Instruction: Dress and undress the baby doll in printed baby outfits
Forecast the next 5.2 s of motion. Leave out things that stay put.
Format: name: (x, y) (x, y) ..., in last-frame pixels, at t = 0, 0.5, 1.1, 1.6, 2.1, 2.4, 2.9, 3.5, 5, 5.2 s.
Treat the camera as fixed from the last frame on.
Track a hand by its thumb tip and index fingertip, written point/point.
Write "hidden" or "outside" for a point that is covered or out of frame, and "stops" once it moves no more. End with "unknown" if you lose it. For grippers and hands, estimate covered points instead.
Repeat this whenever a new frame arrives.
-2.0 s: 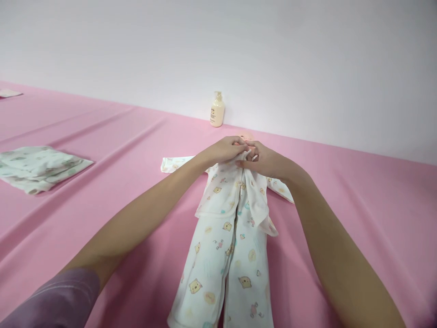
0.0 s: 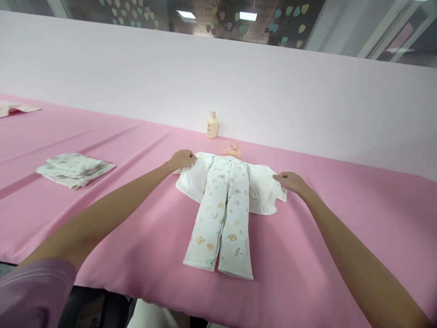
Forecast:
white printed baby shirt: (229, 180) (229, 182) (230, 184) (230, 182) (229, 184) (229, 183) (261, 193) stops
white printed baby pants: (223, 216) (223, 216) (223, 216) (223, 216) (223, 216) (223, 216) (222, 218) (223, 217) (220, 231) (220, 231)
left hand: (196, 159)/(194, 162) (199, 158)/(195, 162) (213, 158)/(208, 160) (200, 184)/(202, 183) (193, 199)/(191, 196) (194, 190)/(193, 192) (227, 174)/(221, 159) (222, 181)/(216, 172) (216, 213)/(208, 199) (216, 212)/(209, 199)
right hand: (273, 176)/(278, 182) (271, 177)/(272, 184) (251, 171)/(255, 175) (261, 199)/(256, 194) (257, 214)/(251, 212) (257, 211)/(253, 208) (230, 172)/(237, 159) (233, 177)/(244, 176) (230, 214)/(239, 203) (231, 213)/(239, 198)

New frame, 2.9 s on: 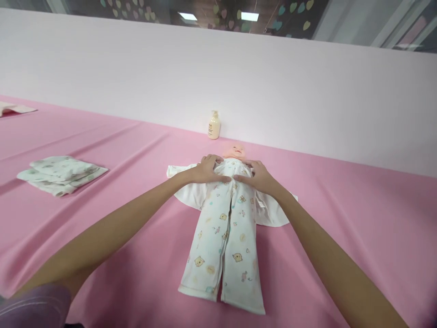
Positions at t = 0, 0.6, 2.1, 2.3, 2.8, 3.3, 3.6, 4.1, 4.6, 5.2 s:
white printed baby pants: (226, 231) (226, 237) (224, 246) (224, 245) (225, 249) (222, 253) (223, 255) (224, 260) (226, 269) (223, 319)
left hand: (230, 179)/(224, 161) (225, 187)/(218, 176) (218, 225)/(210, 208) (218, 225)/(210, 207) (222, 243)/(208, 223) (219, 256)/(207, 229) (214, 277)/(205, 239) (214, 299)/(208, 246) (210, 300)/(211, 266) (194, 327)/(211, 312)
right hand: (235, 177)/(242, 162) (238, 183)/(250, 181) (235, 226)/(245, 213) (236, 226)/(245, 207) (247, 227)/(246, 226) (233, 262)/(250, 233) (230, 270)/(249, 246) (235, 308)/(244, 254) (238, 310)/(237, 275) outside

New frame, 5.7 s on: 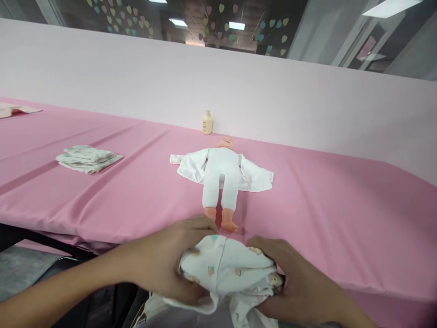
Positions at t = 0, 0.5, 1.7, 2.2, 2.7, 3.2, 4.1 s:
white printed baby pants: (229, 272) (232, 173) (232, 156) (234, 156) (235, 145) (225, 141) (230, 137)
left hand: (200, 292)/(219, 258) (229, 151)/(216, 147) (241, 118)/(235, 117) (244, 116)/(239, 111) (256, 101)/(237, 104) (254, 78)/(240, 78) (247, 66)/(240, 61)
right hand: (252, 293)/(248, 270) (264, 129)/(252, 148) (248, 118)/(257, 125) (250, 117)/(260, 121) (253, 99)/(257, 100) (254, 84)/(250, 83) (240, 67)/(254, 69)

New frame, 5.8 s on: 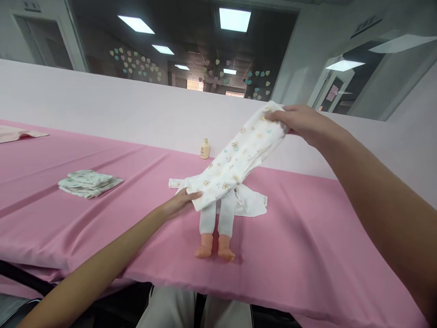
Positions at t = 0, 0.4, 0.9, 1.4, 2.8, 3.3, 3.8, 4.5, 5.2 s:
white printed baby shirt: (249, 201) (249, 201) (249, 201) (249, 201) (242, 197) (243, 198) (243, 200) (194, 197) (196, 194)
white printed baby pants: (238, 158) (231, 198) (228, 205) (227, 193) (69, 207) (57, 209) (45, 212) stops
left hand: (204, 191)/(211, 185) (192, 185)/(196, 185) (222, 177)/(223, 184) (244, 187)/(234, 175) (68, 180)/(58, 183) unknown
right hand: (265, 117)/(270, 118) (266, 189)/(265, 193) (251, 191)/(248, 196) (250, 176)/(243, 181) (264, 205)/(266, 206) (261, 209)/(263, 210) (261, 210)/(262, 210) (207, 177)/(206, 173) (205, 182)/(207, 170)

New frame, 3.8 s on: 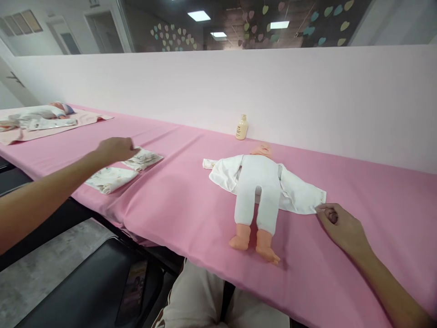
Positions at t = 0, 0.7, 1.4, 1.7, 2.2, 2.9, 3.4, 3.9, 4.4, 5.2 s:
white printed baby shirt: (290, 192) (229, 181) (231, 178) (230, 177) (231, 176) (232, 177) (231, 178) (230, 177) (231, 177) (232, 172)
left hand: (143, 147)/(130, 150) (242, 163)/(236, 159) (234, 159)/(232, 157) (234, 160)/(231, 157) (234, 161)/(233, 158) (239, 166)/(236, 156) (232, 157)/(233, 157) (231, 156)/(234, 153) (229, 157)/(232, 157) (239, 155)/(238, 150)
right hand: (318, 210)/(319, 209) (245, 161)/(244, 156) (241, 166)/(244, 153) (244, 162)/(245, 155) (244, 160)/(246, 156) (241, 162)/(242, 156) (244, 162)/(242, 154) (241, 164)/(238, 158) (245, 158)/(247, 156) (247, 156)/(247, 151)

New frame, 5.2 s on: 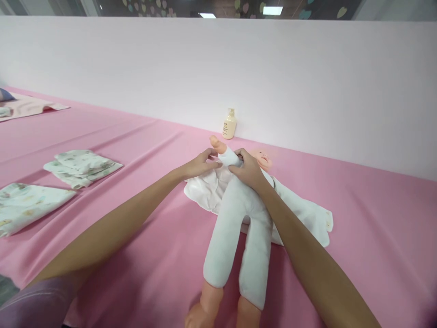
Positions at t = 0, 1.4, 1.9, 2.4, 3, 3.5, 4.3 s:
baby doll with white cloth body: (246, 205) (246, 204) (241, 206) (235, 200) (230, 192) (237, 204) (241, 198)
white printed baby shirt: (212, 190) (343, 255) (326, 236) (287, 213) (278, 209) (305, 223) (335, 260)
left hand: (221, 165)/(221, 156) (280, 188)/(277, 182) (273, 196)/(274, 183) (277, 187)/(269, 172) (271, 163)/(262, 153) (282, 194)/(276, 177) (210, 175)/(208, 168)
right hand: (232, 166)/(233, 159) (284, 204)/(284, 186) (284, 202)/(283, 187) (286, 199)/(285, 183) (285, 201)/(281, 192) (289, 202)/(304, 181) (290, 198)/(292, 194)

